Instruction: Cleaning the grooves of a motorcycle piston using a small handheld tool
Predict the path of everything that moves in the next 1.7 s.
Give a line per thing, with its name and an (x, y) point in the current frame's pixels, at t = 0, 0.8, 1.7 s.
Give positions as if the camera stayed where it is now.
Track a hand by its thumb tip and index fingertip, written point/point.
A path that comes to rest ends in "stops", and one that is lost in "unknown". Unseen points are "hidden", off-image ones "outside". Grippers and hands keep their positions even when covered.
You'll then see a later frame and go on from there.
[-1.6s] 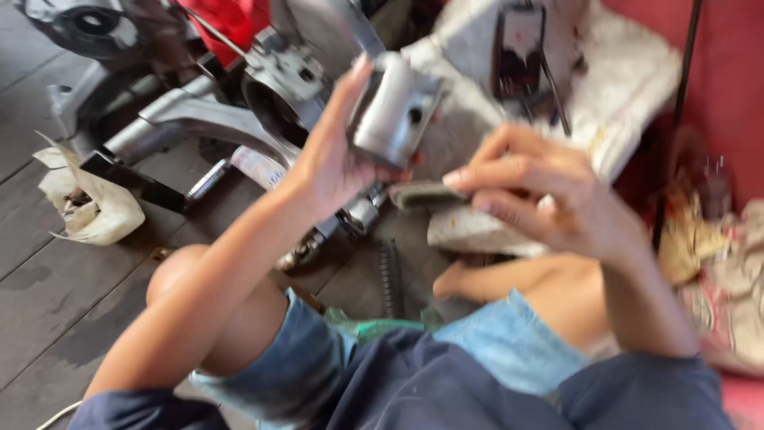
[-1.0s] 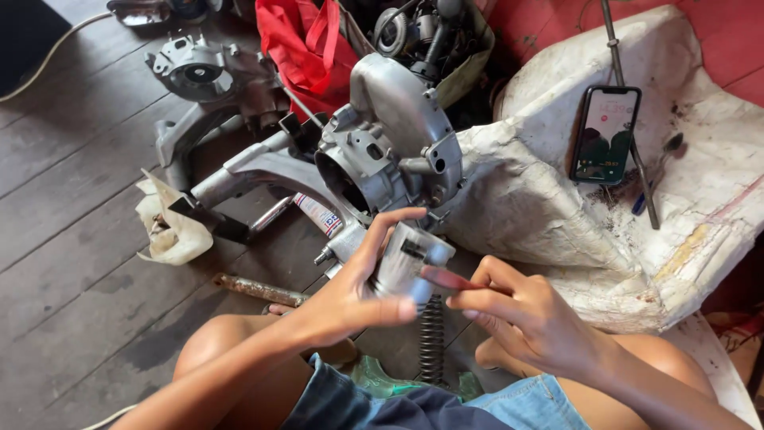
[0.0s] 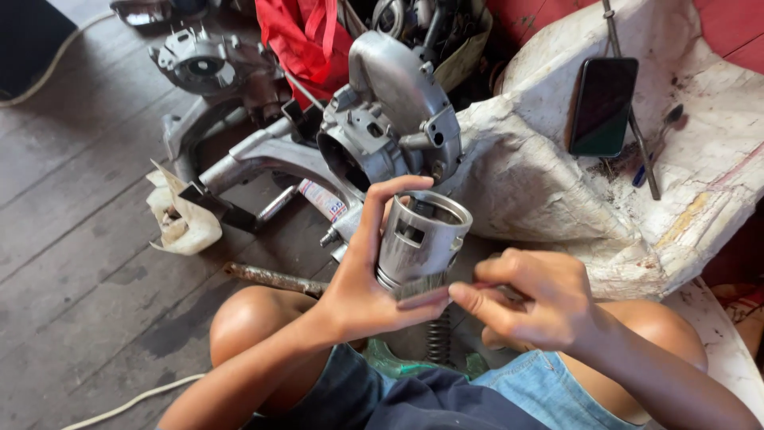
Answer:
silver metal piston: (421, 244) (430, 245) (452, 218)
small red-handled wire brush: (463, 290) (485, 260) (482, 278)
left hand: (451, 286)/(426, 186) (464, 289)/(431, 179) (485, 274)/(446, 145)
right hand: (459, 289)/(478, 280) (492, 259)/(497, 251) (486, 329)/(471, 277)

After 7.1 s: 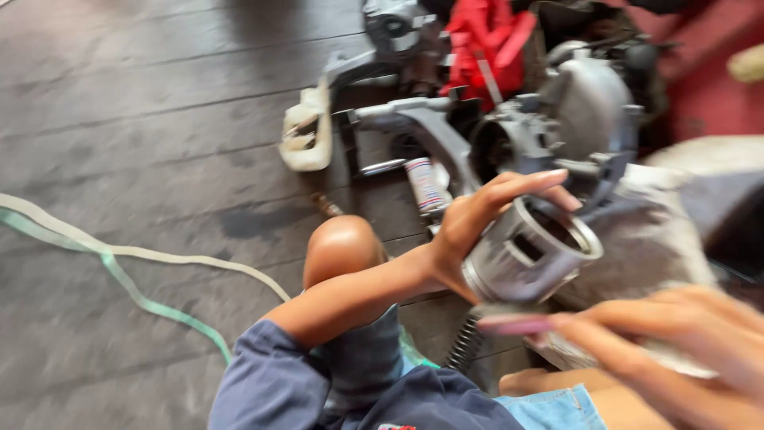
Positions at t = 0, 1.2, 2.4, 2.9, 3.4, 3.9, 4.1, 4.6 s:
silver metal piston: (529, 252) (609, 237) (679, 210) (676, 223) (721, 228) outside outside (724, 247)
small red-handled wire brush: (561, 324) (628, 296) (706, 261) (718, 259) (689, 293) outside (760, 318) outside
left hand: (531, 339)/(547, 180) (629, 296)/(632, 178) (693, 258)/(710, 149) (678, 261)/(712, 165) (737, 283)/(741, 177) outside outside (747, 302)/(752, 187)
right hand: (577, 370)/(560, 320) (631, 320)/(632, 286) (700, 264)/(701, 254) (724, 271)/(709, 255) (700, 298)/(700, 279) outside outside outside

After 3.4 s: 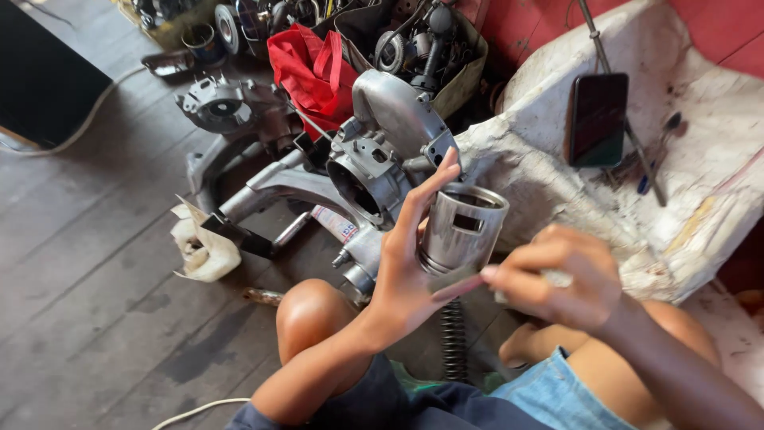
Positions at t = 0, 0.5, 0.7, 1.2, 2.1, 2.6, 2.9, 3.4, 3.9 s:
silver metal piston: (462, 229) (507, 212) (517, 222) (490, 228) (417, 257) (433, 251) (447, 248) (455, 250) (451, 245)
small red-handled wire brush: (495, 277) (564, 233) (562, 262) (564, 215) (486, 259) (492, 265) (503, 262) (525, 230) (499, 260)
left hand: (494, 275)/(456, 172) (544, 264)/(497, 146) (556, 270)/(509, 153) (529, 270)/(484, 162) (455, 287)/(410, 196) (469, 284)/(428, 193) (483, 281)/(444, 193) (487, 280)/(452, 199) (481, 279)/(447, 193)
right hand: (507, 275)/(495, 262) (562, 235)/(557, 222) (570, 248)/(568, 245) (569, 206)/(565, 222) (478, 259)/(477, 253) (477, 268)/(488, 250) (483, 267)/(491, 253) (504, 240)/(534, 196) (481, 266)/(497, 228)

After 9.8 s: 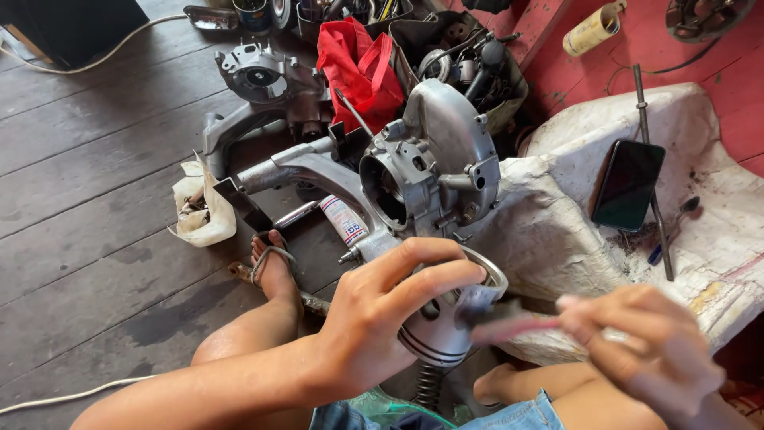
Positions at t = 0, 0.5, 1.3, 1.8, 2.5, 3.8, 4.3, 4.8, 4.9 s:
silver metal piston: (454, 308) (448, 301) (451, 310) (451, 321) (452, 327) (446, 341) (461, 323) (479, 345) (482, 351)
small red-handled wire brush: (555, 322) (567, 312) (563, 312) (561, 325) (562, 330) (540, 362) (505, 389) (517, 401) (526, 403)
left hand: (462, 296)/(477, 273) (463, 290)/(478, 265) (464, 305)/(479, 270) (466, 322)/(481, 284) (456, 309)/(484, 294) (470, 340)/(479, 300) (472, 323)/(473, 283) (496, 362)/(493, 300) (498, 365)/(500, 306)
right hand: (562, 322)/(568, 323) (581, 300)/(584, 314) (583, 303)/(583, 311) (576, 315)/(579, 318) (573, 324)/(579, 322) (547, 360)/(555, 353) (530, 380)/(514, 375) (563, 395)/(529, 385) (560, 391)/(532, 375)

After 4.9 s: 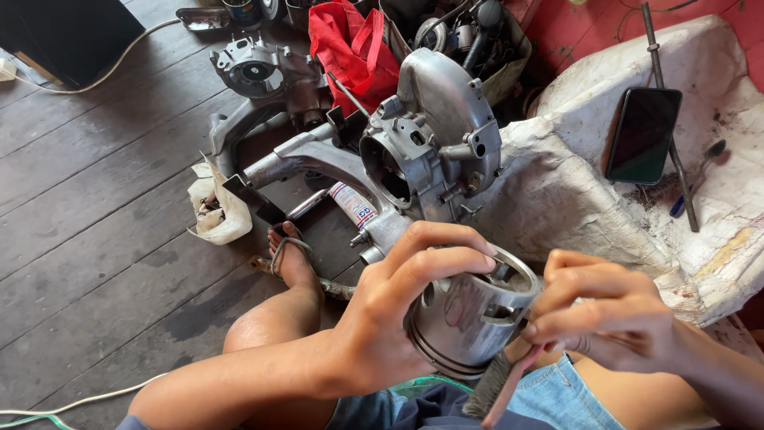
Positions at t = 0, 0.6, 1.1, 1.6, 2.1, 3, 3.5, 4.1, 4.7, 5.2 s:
silver metal piston: (472, 311) (494, 324) (499, 331) (485, 341) (478, 359) (461, 367) (461, 370) (453, 357) (457, 383) (453, 385)
small red-handled wire brush: (525, 360) (548, 350) (545, 357) (542, 356) (541, 353) (532, 338) (538, 347) (541, 343) (552, 357) (549, 357)
left hand: (490, 323)/(484, 265) (500, 408)/(505, 255) (507, 396)/(513, 289) (492, 407)/(501, 308) (474, 382)/(491, 351) (468, 362)/(497, 360) (472, 355)/(486, 369) (469, 369)/(489, 383) (471, 391)/(508, 399) (439, 369)/(498, 375)
right hand: (558, 344)/(531, 332) (572, 318)/(548, 314) (569, 326)/(591, 289) (565, 323)/(584, 292) (560, 327)/(574, 297) (554, 331)/(563, 318) (577, 344)/(566, 335) (587, 346)/(569, 332) (569, 335)/(538, 345) (575, 360)/(532, 338)

